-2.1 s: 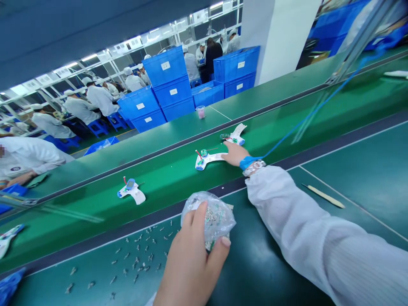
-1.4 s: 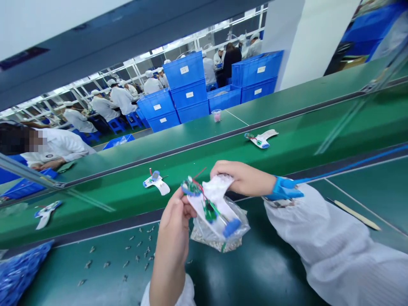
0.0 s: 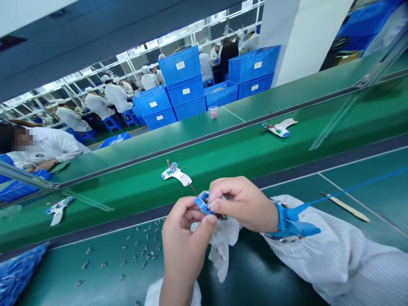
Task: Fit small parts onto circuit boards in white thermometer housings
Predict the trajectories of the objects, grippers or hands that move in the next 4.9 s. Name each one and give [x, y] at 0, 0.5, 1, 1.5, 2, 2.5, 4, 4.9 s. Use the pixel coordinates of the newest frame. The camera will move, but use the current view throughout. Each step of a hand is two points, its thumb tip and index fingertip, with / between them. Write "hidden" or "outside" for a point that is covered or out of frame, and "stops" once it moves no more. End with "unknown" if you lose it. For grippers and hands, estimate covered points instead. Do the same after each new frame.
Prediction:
white thermometer housing with circuit board: [221, 236] [212, 221] [215, 229] [217, 222] [227, 225] [233, 234] [280, 132] [280, 132]
white thermometer housing with circuit board: [177, 174] [177, 174] [177, 174] [177, 174] [177, 174] [177, 174] [238, 152] [248, 265]
left hand: [213, 211]/[204, 204] [185, 200]/[186, 201] [190, 199]/[193, 198] [192, 200]/[193, 195] [212, 213]/[212, 195] [219, 221]/[221, 199] [239, 248]/[240, 222] [225, 242]/[234, 250]
right hand: [208, 201]/[214, 209] [222, 196]/[217, 201] [213, 211]/[202, 226] [210, 187]/[211, 202] [220, 207]/[228, 226] [229, 212]/[242, 231] [244, 157]/[248, 155] [264, 242]/[229, 232]

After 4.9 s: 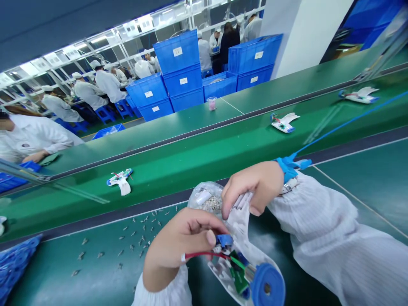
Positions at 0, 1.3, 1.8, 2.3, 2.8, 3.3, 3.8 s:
white thermometer housing with circuit board: [244, 252] [220, 202] [219, 203] [217, 202] [228, 211] [233, 218] [241, 217]
left hand: [222, 232]/[230, 239] [212, 201]/[203, 188] [193, 193]/[192, 186] [199, 194]/[192, 183] [210, 202]/[204, 182] [215, 206]/[211, 186] [221, 208]/[214, 188]
right hand: [261, 230]/[225, 221] [213, 191]/[221, 205] [222, 193]/[213, 191] [213, 175]/[210, 187] [219, 193]/[229, 212] [229, 198]/[242, 216] [233, 200]/[249, 216]

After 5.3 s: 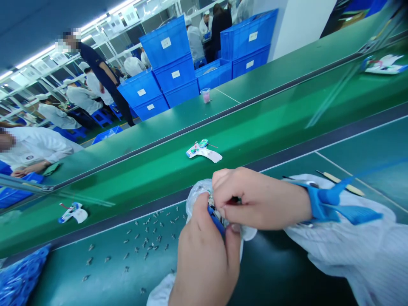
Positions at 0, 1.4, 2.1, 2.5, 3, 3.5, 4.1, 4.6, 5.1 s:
white thermometer housing with circuit board: [241, 228] [385, 65] stops
white thermometer housing with circuit board: [203, 151] [216, 213] [217, 236] [209, 204] [215, 212] [211, 214] [199, 203] [215, 216] [223, 224]
left hand: [224, 223]/[210, 195] [166, 198]/[183, 190] [190, 218]/[177, 192] [203, 211]/[193, 189] [203, 216]/[195, 191] [209, 219]/[199, 192] [200, 210]/[188, 185] [202, 213]/[188, 185] [208, 218]/[193, 188]
right hand: [225, 207]/[238, 224] [229, 190]/[209, 176] [211, 192]/[197, 183] [207, 207]/[204, 215] [207, 177]/[204, 182] [196, 199]/[206, 211] [210, 190]/[201, 198] [209, 184]/[213, 205] [216, 199]/[230, 219]

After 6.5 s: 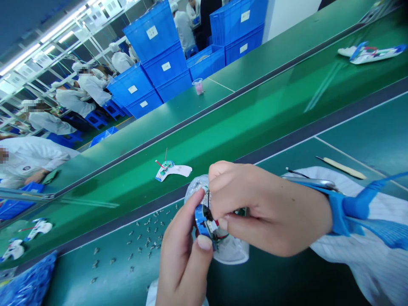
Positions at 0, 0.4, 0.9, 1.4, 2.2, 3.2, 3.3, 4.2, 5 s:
white thermometer housing with circuit board: [228, 241] [222, 229] [223, 225] [226, 146] [361, 58] stops
white thermometer housing with circuit board: [173, 171] [173, 171] [173, 171] [173, 171] [186, 178] hidden hidden [192, 242] [213, 252]
left hand: [207, 230]/[200, 193] [211, 226]/[202, 189] [216, 223]/[203, 195] [207, 209]/[186, 181] [164, 192]/[164, 182] [182, 188]/[187, 202] [178, 188]/[181, 191] [203, 208]/[193, 201] [208, 231]/[197, 208]
right hand: [220, 209]/[240, 231] [219, 208]/[242, 227] [219, 206]/[240, 226] [237, 118]/[237, 128] [216, 166]/[203, 162] [202, 198]/[200, 236] [206, 200]/[205, 239] [195, 202]/[197, 207] [198, 207]/[199, 217]

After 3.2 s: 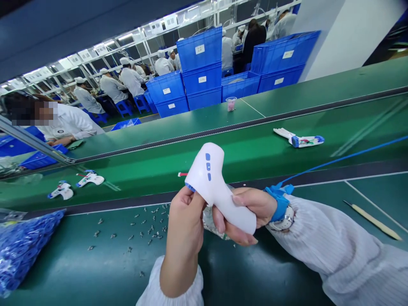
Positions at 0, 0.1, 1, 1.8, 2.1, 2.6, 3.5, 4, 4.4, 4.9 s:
white thermometer housing with circuit board: hidden hidden [269, 203] hidden hidden hidden hidden hidden hidden [290, 211]
left hand: [212, 182]/[213, 196] [209, 180]/[208, 185] [224, 207]/[218, 198] [235, 225]/[226, 202] [233, 220]/[222, 201] [228, 205]/[214, 191] [243, 221]/[234, 195] [240, 220]/[242, 196] [242, 225]/[227, 196] [235, 228]/[226, 198]
right hand: [231, 195]/[219, 230] [235, 198]/[224, 234] [222, 198]/[223, 203] [225, 203]/[221, 213] [224, 197]/[236, 212] [235, 190]/[251, 212] [247, 213]/[288, 220] [246, 217]/[280, 225] [243, 221]/[281, 226] [242, 217]/[275, 225]

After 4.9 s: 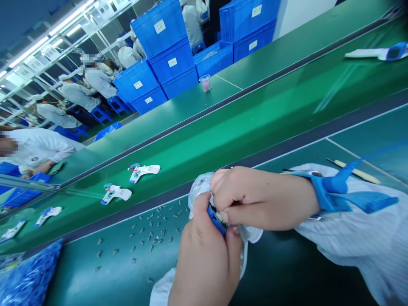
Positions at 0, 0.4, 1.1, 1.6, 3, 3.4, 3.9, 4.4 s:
white thermometer housing with circuit board: [242, 234] [242, 233] [240, 230] [240, 117] [250, 115] stops
white thermometer housing with circuit board: [144, 171] [144, 171] [144, 171] [144, 171] [227, 249] hidden [204, 213] [205, 206]
left hand: [223, 222]/[210, 193] [224, 220]/[212, 193] [218, 217]/[210, 191] [236, 225]/[220, 187] [169, 238]/[187, 201] [201, 269]/[201, 217] [206, 215]/[189, 195] [208, 213]/[198, 195]
right hand: [224, 214]/[256, 216] [228, 209]/[254, 216] [225, 207]/[246, 219] [245, 111]/[249, 114] [238, 243]/[214, 220] [272, 263]/[241, 241] [215, 176]/[211, 182] [211, 203]/[220, 215]

